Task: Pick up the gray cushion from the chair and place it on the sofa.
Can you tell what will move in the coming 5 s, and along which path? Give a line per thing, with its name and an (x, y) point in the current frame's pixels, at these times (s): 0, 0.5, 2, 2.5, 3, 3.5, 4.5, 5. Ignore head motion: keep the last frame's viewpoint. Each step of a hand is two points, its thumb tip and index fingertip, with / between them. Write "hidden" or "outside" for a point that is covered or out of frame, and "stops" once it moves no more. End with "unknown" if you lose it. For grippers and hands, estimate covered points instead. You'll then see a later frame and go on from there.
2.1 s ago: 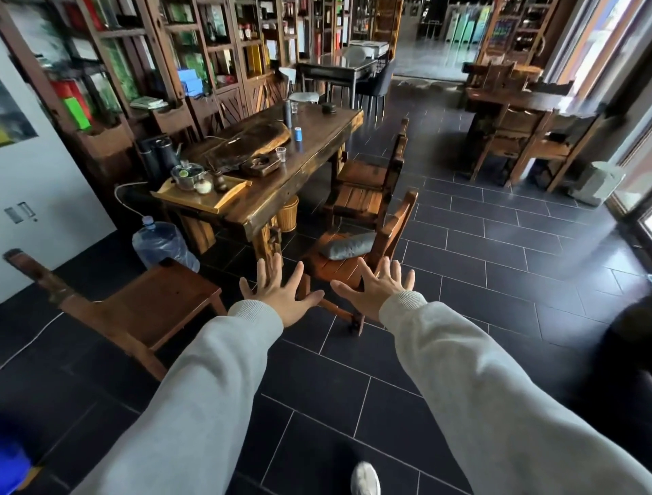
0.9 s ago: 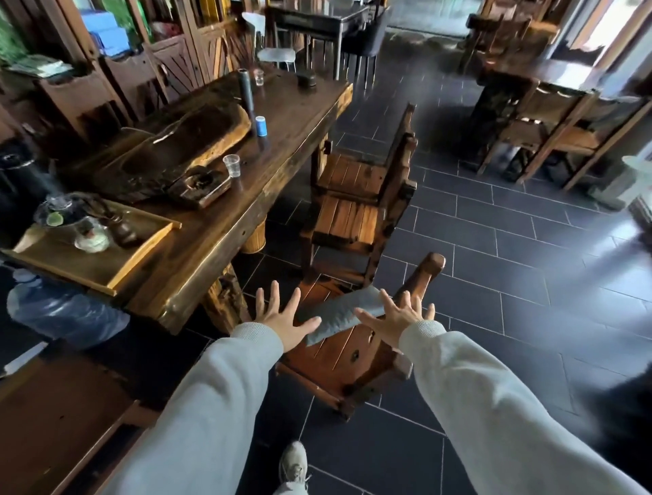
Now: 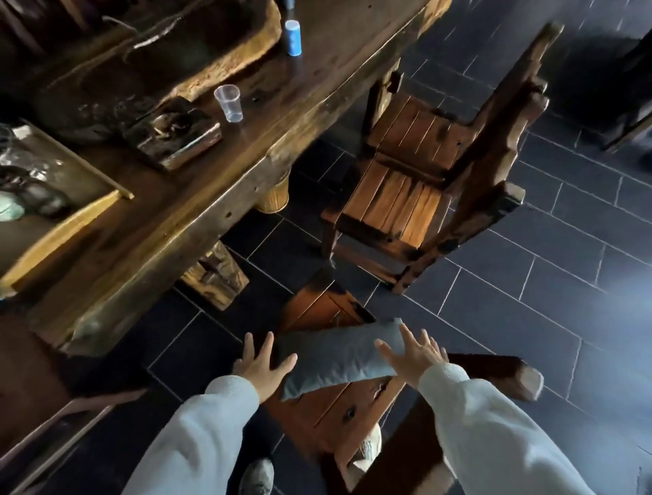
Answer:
gray zippered cushion: (340, 356) (347, 354) (630, 296) hidden hidden hidden hidden hidden
left hand: (293, 352)/(268, 329) (304, 346)/(277, 347) (542, 210)/(502, 161) outside unknown
right hand: (375, 337)/(400, 319) (384, 322)/(412, 315) outside unknown

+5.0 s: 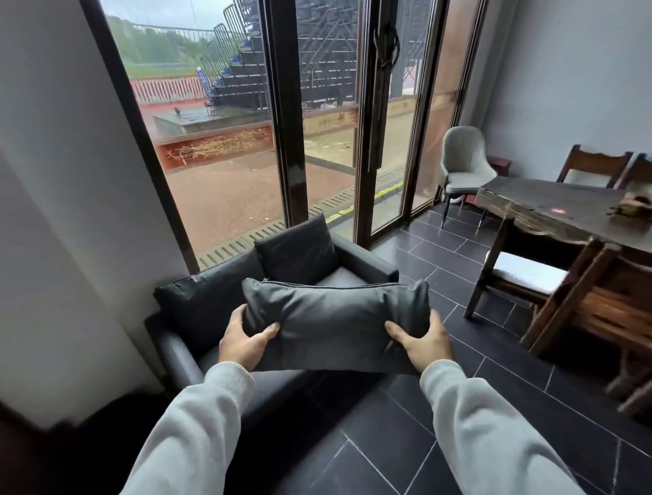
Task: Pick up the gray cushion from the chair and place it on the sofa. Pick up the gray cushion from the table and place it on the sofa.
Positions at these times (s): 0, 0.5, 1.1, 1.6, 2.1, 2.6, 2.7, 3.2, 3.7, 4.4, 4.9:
gray zippered cushion: (335, 326) (336, 244) (351, 234) (366, 238) (366, 254) (356, 255) (357, 255) (353, 257) (354, 256) (357, 257) (366, 234)
left hand: (279, 326)/(252, 307) (301, 250)/(285, 243) (320, 239)/(311, 236) (340, 242)/(335, 238) (349, 246)/(347, 250) (341, 246)/(339, 249) (341, 246)/(339, 250) (336, 244)/(334, 249) (339, 245)/(335, 249) (342, 247)/(335, 252) (396, 228)/(395, 229)
right hand: (386, 326)/(413, 313) (374, 258)/(404, 256) (377, 255)/(394, 263) (380, 260)/(396, 269) (372, 276)/(384, 280) (364, 277)/(370, 284) (366, 277)/(372, 285) (360, 274)/(368, 280) (364, 277)/(373, 283) (365, 276)/(378, 281) (434, 253)/(432, 258)

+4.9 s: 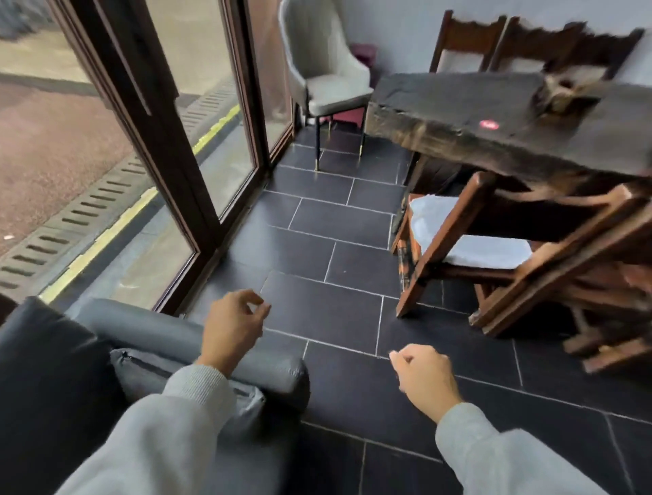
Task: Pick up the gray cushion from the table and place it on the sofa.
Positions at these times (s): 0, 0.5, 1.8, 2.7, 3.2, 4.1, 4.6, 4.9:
left hand: (270, 306)/(267, 310) outside outside outside outside outside outside outside
right hand: (395, 353)/(397, 374) outside outside outside outside outside outside outside

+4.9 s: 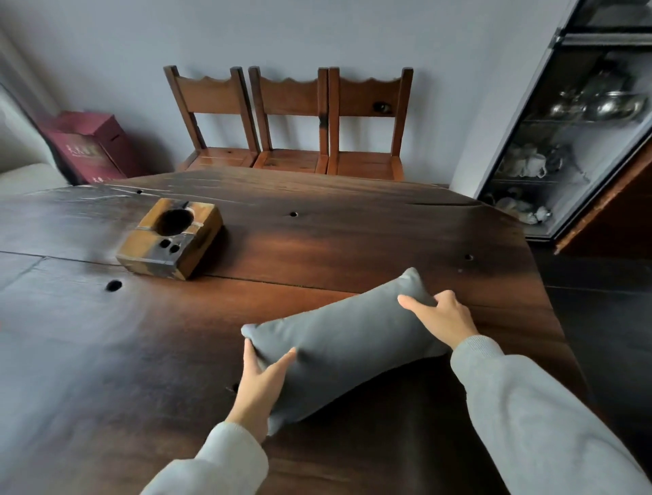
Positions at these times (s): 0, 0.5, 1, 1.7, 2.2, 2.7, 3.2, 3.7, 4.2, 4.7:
gray rectangular cushion: (343, 347) (205, 417) hidden hidden hidden hidden hidden hidden hidden hidden
left hand: (295, 343)/(248, 329) (75, 453)/(47, 392) unknown
right hand: (400, 297)/(432, 299) (293, 348)/(343, 335) unknown

